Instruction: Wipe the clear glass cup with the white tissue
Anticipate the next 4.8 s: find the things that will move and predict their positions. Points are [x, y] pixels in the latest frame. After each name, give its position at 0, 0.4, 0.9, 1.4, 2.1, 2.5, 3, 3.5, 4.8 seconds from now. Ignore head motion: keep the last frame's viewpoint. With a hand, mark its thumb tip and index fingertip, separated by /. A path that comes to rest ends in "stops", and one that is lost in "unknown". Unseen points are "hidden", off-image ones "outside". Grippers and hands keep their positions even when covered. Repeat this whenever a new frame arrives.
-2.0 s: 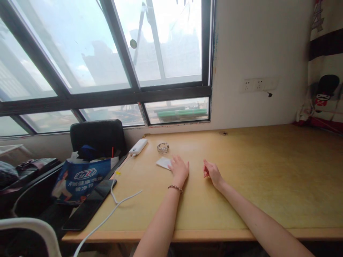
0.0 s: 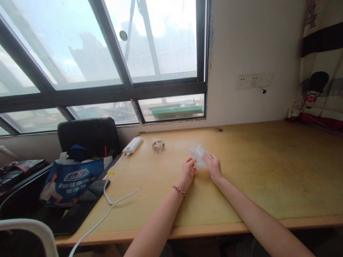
white tissue: [199, 156] [198, 158] [199, 161] [202, 163] [201, 163] [204, 158] [207, 155] [205, 155] [203, 164]
clear glass cup: [158, 146] [158, 146] [158, 146] [158, 146] [160, 146] [177, 143] [209, 153] [198, 155] [201, 157]
left hand: [197, 159]/[197, 158] [194, 156]/[193, 154] [196, 158]/[196, 157] [186, 158]/[187, 157] [165, 150]/[163, 148] [179, 152]/[179, 150] [204, 164]/[202, 153] [199, 159]/[196, 159] [202, 163]/[198, 160]
right hand: [206, 155]/[205, 157] [206, 155]/[206, 157] [203, 157]/[201, 157] [207, 158]/[207, 161] [204, 159]/[204, 160] [208, 153]/[206, 156] [211, 154]/[208, 155] [212, 151]/[208, 154] [203, 157]/[202, 162]

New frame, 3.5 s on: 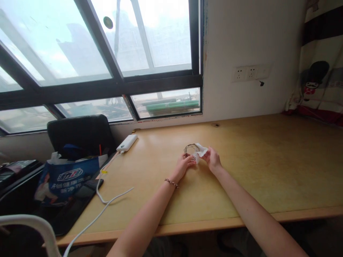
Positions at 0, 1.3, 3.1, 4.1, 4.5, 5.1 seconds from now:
white tissue: [200, 151] [198, 160] [198, 165] [199, 169] [198, 165] [196, 164]
clear glass cup: [192, 152] [194, 154] [193, 156] [190, 161] [194, 154] [190, 163]
left hand: [193, 156]/[191, 155] [197, 160]/[193, 156] [187, 152]/[196, 159] [186, 152]/[191, 162] [197, 160]/[197, 157] [187, 156]/[191, 164]
right hand: [207, 147]/[202, 151] [198, 154]/[197, 159] [198, 155]/[197, 161] [194, 159]/[196, 164] [196, 155]/[196, 161] [196, 157]/[195, 161]

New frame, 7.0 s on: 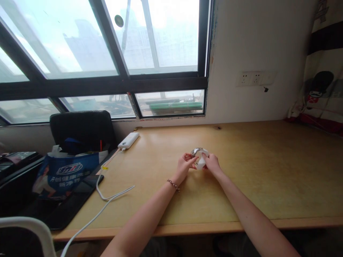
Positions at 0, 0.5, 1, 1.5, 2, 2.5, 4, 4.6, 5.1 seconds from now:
white tissue: [202, 160] [202, 154] [202, 159] [202, 157] [203, 161] [204, 157] [199, 170] [200, 169] [202, 164]
clear glass cup: [199, 157] [199, 156] [198, 156] [198, 158] [199, 155] [198, 156] [200, 155] [199, 156] [208, 152]
left hand: [197, 158]/[194, 157] [198, 160]/[196, 153] [198, 161]/[194, 157] [197, 159]/[195, 158] [200, 161]/[198, 157] [201, 163]/[197, 158] [197, 167]/[195, 156] [202, 161]/[197, 156] [190, 153]/[194, 161]
right hand: [203, 153]/[201, 160] [207, 156]/[206, 154] [203, 154]/[201, 161] [205, 155]/[205, 157] [203, 157]/[203, 158] [206, 155]/[205, 157] [200, 158]/[202, 151] [205, 156]/[203, 150] [208, 153]/[215, 148]

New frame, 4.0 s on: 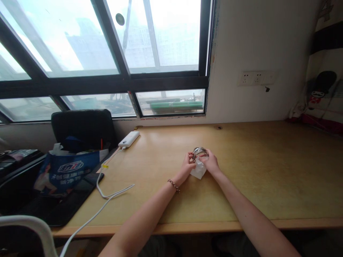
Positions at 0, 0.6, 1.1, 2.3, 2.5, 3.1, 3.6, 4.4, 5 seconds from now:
white tissue: [199, 169] [200, 169] [202, 164] [205, 159] [199, 163] [197, 164] [186, 150] [186, 153] [190, 150]
clear glass cup: [199, 155] [199, 155] [208, 151] [204, 156] [199, 160] [197, 161] [188, 154] [199, 155] [200, 153]
left hand: [197, 166]/[195, 155] [201, 161]/[197, 155] [190, 152]/[194, 160] [196, 155]/[203, 165] [201, 162]/[211, 177] [193, 152]/[201, 156] [183, 147]/[186, 147] [184, 149]/[186, 150] [190, 153]/[189, 149]
right hand: [200, 157]/[201, 150] [205, 156]/[203, 149] [208, 153]/[215, 148] [205, 153]/[212, 150] [197, 160]/[206, 153] [197, 161]/[204, 155] [198, 155]/[197, 145] [205, 149]/[203, 151] [208, 150]/[206, 150]

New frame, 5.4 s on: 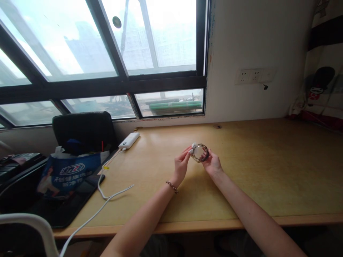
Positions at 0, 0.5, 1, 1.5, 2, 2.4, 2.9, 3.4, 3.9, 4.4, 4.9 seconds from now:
white tissue: [193, 148] [192, 154] [196, 155] [192, 156] [196, 158] [191, 152] [197, 158] [184, 151] [192, 155] [192, 157] [186, 154]
clear glass cup: [200, 153] [197, 155] [194, 163] [197, 155] [198, 153] [195, 156] [199, 152] [189, 155] [195, 153] [193, 153] [189, 157]
left hand: [192, 153]/[194, 148] [190, 154]/[190, 150] [195, 156]/[195, 153] [190, 153]/[193, 153] [190, 154]/[194, 155] [191, 154]/[190, 148] [193, 155]/[197, 156] [185, 149]/[188, 149] [189, 152]/[193, 152] [187, 152]/[193, 153] [184, 149]/[188, 149]
right hand: [208, 149]/[207, 150] [205, 149]/[205, 151] [198, 153]/[198, 156] [204, 150]/[205, 151] [206, 149]/[206, 149] [202, 151]/[202, 151] [207, 150]/[207, 148] [197, 152]/[193, 153] [203, 150]/[200, 150] [199, 152]/[198, 153] [192, 158]/[191, 155]

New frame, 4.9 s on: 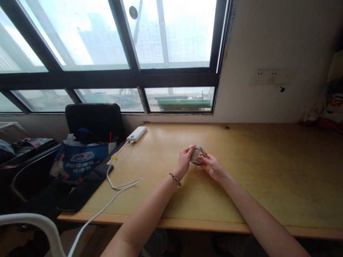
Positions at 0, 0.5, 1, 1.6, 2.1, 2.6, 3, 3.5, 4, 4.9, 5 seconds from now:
white tissue: [196, 152] [205, 150] [207, 150] [207, 152] [203, 150] [204, 155] [201, 152] [193, 147] [202, 148] [201, 151] [199, 149]
clear glass cup: [199, 155] [206, 152] [209, 151] [209, 151] [204, 156] [205, 151] stops
left hand: [194, 147]/[198, 147] [204, 155]/[204, 146] [206, 158]/[208, 151] [212, 164]/[217, 157] [201, 154]/[205, 146] [198, 148]/[203, 151] [199, 149]/[202, 151] [194, 148]/[191, 143] [200, 154]/[204, 150] [204, 155]/[202, 162] [204, 157]/[203, 159]
right hand: [202, 157]/[200, 154] [212, 150]/[206, 150] [219, 147]/[212, 147] [217, 148]/[211, 150] [210, 151]/[206, 154] [202, 159]/[206, 148] [201, 160]/[209, 143] stops

